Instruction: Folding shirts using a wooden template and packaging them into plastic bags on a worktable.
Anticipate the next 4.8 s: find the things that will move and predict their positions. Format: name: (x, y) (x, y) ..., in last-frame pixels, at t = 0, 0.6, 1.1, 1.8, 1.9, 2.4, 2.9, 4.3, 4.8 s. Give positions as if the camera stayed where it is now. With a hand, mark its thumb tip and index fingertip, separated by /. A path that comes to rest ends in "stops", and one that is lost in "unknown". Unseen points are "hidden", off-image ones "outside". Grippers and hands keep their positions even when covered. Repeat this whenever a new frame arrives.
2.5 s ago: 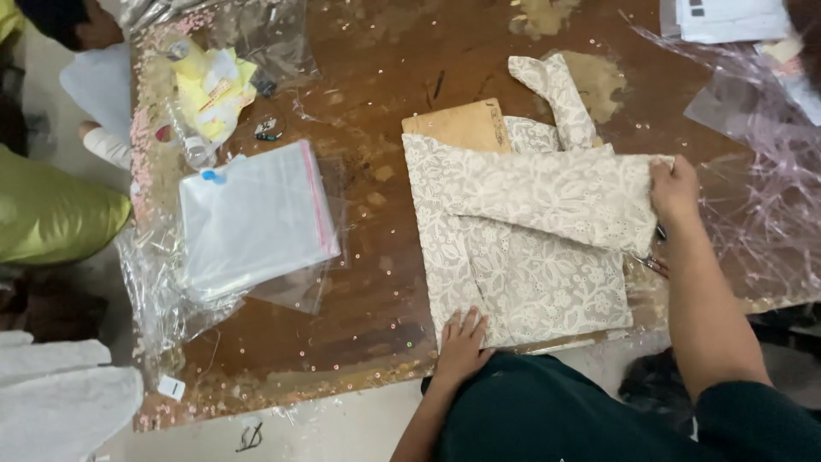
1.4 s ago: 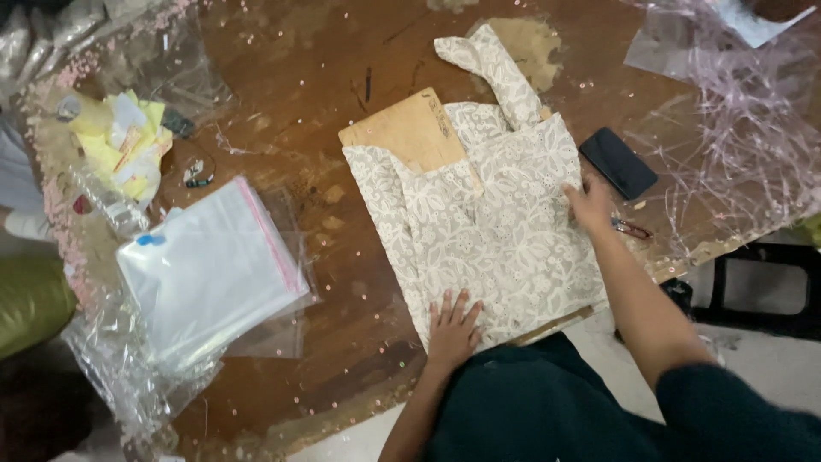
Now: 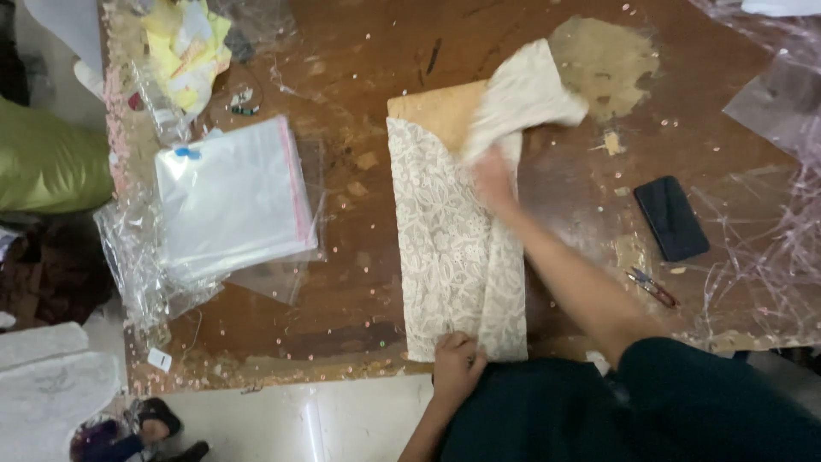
cream lace shirt: (462, 231) (442, 235) (438, 236) (422, 215) (420, 215) (431, 227) (423, 246) (404, 231) (429, 302)
wooden folding board: (440, 115) (440, 115) (440, 115) (440, 115) (440, 115) (440, 115) (440, 115) (371, 168) (404, 231)
left hand: (483, 350)/(477, 356) (359, 268)/(333, 266) (298, 260)/(298, 261) (493, 209)/(492, 184) (503, 221)/(505, 193) (439, 220)/(439, 198) (357, 300)/(358, 273) (358, 269)/(353, 264) (377, 306)/(376, 306)
right hand: (477, 165)/(486, 147) (478, 245)/(489, 226) (488, 206)/(518, 188) (412, 227)/(418, 199) (417, 227)/(424, 202) (421, 241)/(431, 224) (507, 252)/(509, 226) (448, 235)/(457, 233) (456, 288)/(473, 267)

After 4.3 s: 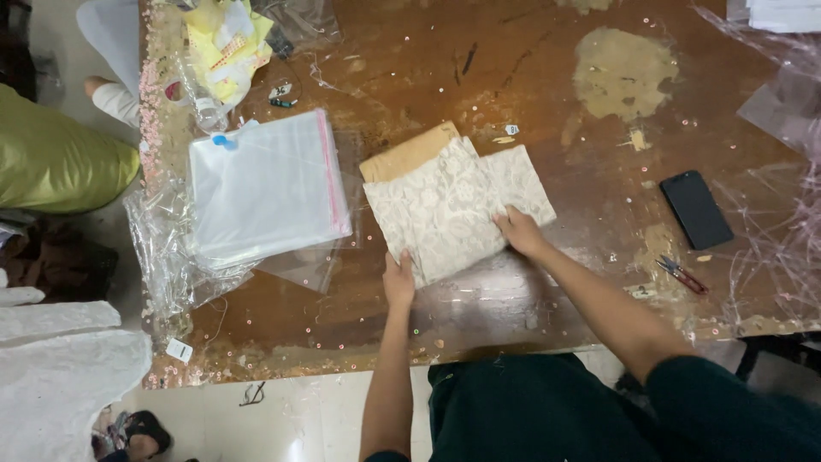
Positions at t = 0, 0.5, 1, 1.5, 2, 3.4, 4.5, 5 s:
cream lace shirt: (449, 212) (476, 277) (472, 269) (475, 271) (476, 235) (471, 231) (467, 243) (483, 283)
wooden folding board: (413, 154) (449, 214) (444, 207) (448, 205) (506, 307) (505, 297) (628, 349) (584, 167)
left hand: (403, 247)/(393, 246) (422, 283)/(417, 286) (412, 263)/(405, 270) (418, 262)/(403, 258) (427, 303)/(434, 297) (461, 234)/(457, 210) (474, 216)/(477, 194) (477, 265)/(473, 243)
right hand: (493, 215)/(497, 216) (507, 261)/(518, 245) (502, 224)/(510, 231) (494, 230)/(508, 220) (552, 256)/(552, 258) (486, 299)/(489, 298) (701, 382)/(695, 393) (628, 210)/(652, 209)

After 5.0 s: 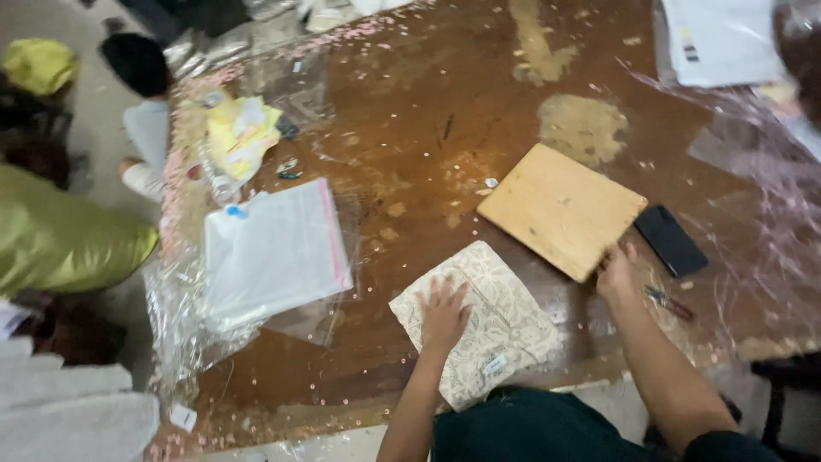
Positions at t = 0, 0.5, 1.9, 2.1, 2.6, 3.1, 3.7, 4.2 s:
cream lace shirt: (477, 321) (481, 332) (475, 310) (489, 312) (582, 322) (572, 314) (543, 349) (536, 332)
wooden folding board: (562, 210) (549, 171) stops
clear plastic bag: (308, 321) (308, 321) (322, 304) (381, 285) (425, 301) (419, 295) (437, 261) (438, 235)
left hand: (470, 305)/(465, 284) (440, 352)/(421, 344) (350, 301)/(339, 292) (426, 318)/(422, 311) (501, 335)/(491, 318) (483, 303)/(488, 289) (516, 306)/(523, 299) (506, 299)/(512, 287)
right hand: (605, 245)/(629, 243) (505, 298)/(503, 292) (464, 300)/(495, 276) (480, 301)/(494, 286) (571, 308)/(594, 296) (560, 301)/(572, 275) (519, 340)/(518, 323) (518, 319)/(518, 300)

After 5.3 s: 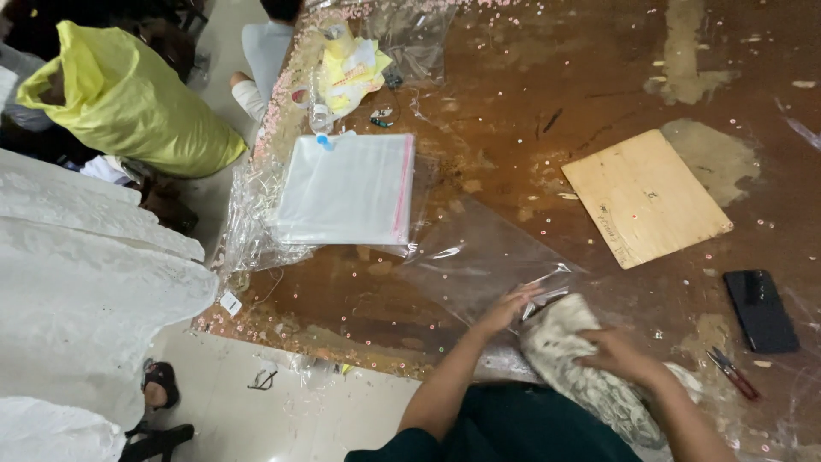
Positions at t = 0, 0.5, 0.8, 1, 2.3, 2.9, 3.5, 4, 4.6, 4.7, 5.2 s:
cream lace shirt: (588, 370) (560, 345) (543, 295) (549, 285) (546, 304) (554, 309) (555, 301) (543, 304) (550, 294) (543, 285) (538, 280)
clear plastic bag: (488, 267) (511, 267) (525, 256) (532, 246) (543, 298) (551, 302) (555, 294) (548, 295) (553, 291) (547, 288) (539, 287)
left hand: (527, 295)/(542, 290) (585, 332)/(594, 320) (611, 361)/(619, 348) (599, 370)/(619, 356) (530, 288)/(525, 263) (544, 283)/(530, 256) (567, 397)/(588, 358) (569, 384)/(586, 369) (585, 396)/(599, 386) (588, 395)/(603, 385) (508, 329)/(464, 314)
right hand: (575, 363)/(569, 336) (560, 324)/(578, 333) (552, 308)/(564, 307) (555, 294)/(565, 289) (550, 288)/(579, 269) (509, 371)/(511, 336) (555, 366)/(578, 338) (545, 394)/(554, 366) (548, 354)/(544, 329) (535, 341)/(535, 314) (573, 327)/(596, 300)

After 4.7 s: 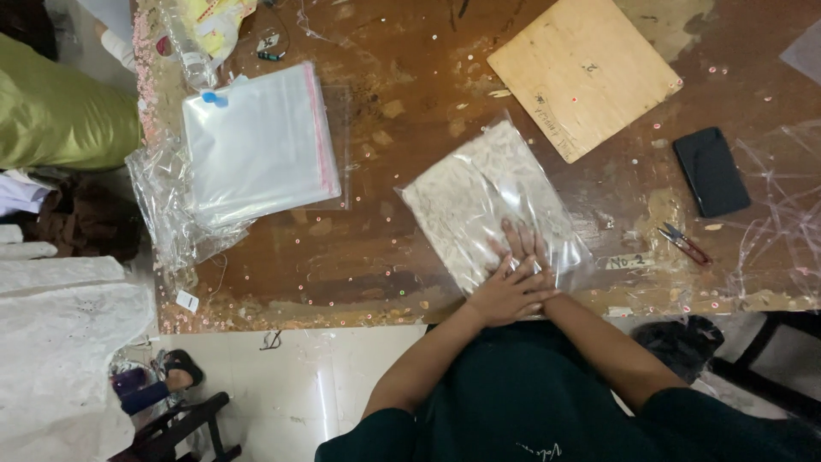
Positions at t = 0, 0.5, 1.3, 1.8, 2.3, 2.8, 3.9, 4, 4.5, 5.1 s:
cream lace shirt: (488, 205) (484, 199) (481, 183) (480, 181) (480, 185) (468, 186) (466, 188) (471, 196) (478, 214) (479, 194)
clear plastic bag: (491, 209) (488, 206) (490, 190) (488, 190) (486, 195) (472, 203) (467, 194) (471, 199) (477, 214) (479, 194)
left hand: (546, 308)/(560, 294) (461, 259)/(418, 253) (487, 286)/(441, 250) (474, 281)/(469, 281) (455, 266)/(465, 275) (398, 272)/(396, 252) (411, 281)/(423, 266) (414, 273)/(422, 261) (426, 266)/(413, 250) (510, 277)/(507, 262)
right hand: (490, 264)/(485, 238) (528, 238)/(548, 204) (500, 270)/(493, 267) (481, 293)/(482, 286) (480, 297)/(492, 298) (674, 251)/(684, 246) (531, 252)/(524, 270) (543, 249)/(541, 260) (550, 242)/(555, 242) (495, 271)/(499, 254)

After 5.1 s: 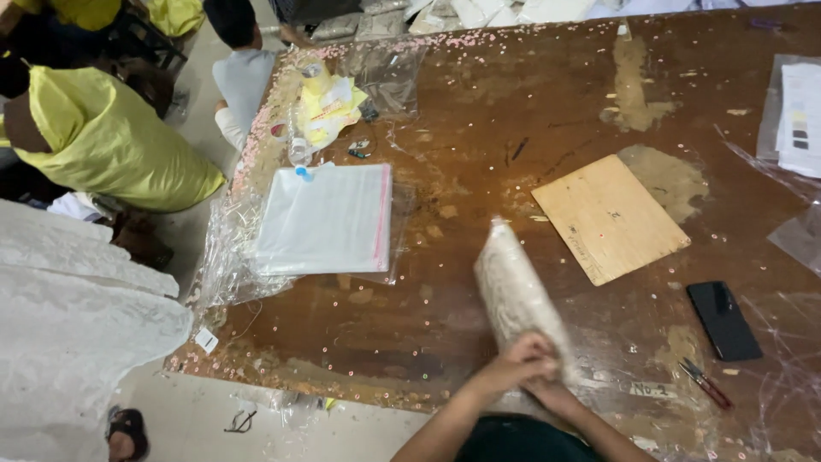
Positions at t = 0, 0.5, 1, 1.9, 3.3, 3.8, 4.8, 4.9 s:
cream lace shirt: (518, 298) (502, 306) (503, 315) (500, 299) hidden hidden hidden hidden
clear plastic bag: (518, 298) (502, 309) (503, 318) (500, 302) hidden hidden hidden hidden
left hand: (554, 367)/(551, 354) (505, 333)/(489, 316) (502, 322)/(499, 299) (502, 317)/(498, 293) (442, 355)/(449, 339) (478, 366)/(484, 331) outside outside
right hand: (520, 377)/(523, 364) (548, 335)/(554, 309) (510, 320)/(513, 295) (509, 316)/(512, 291) (483, 231)/(483, 238) (470, 384)/(479, 348) outside outside

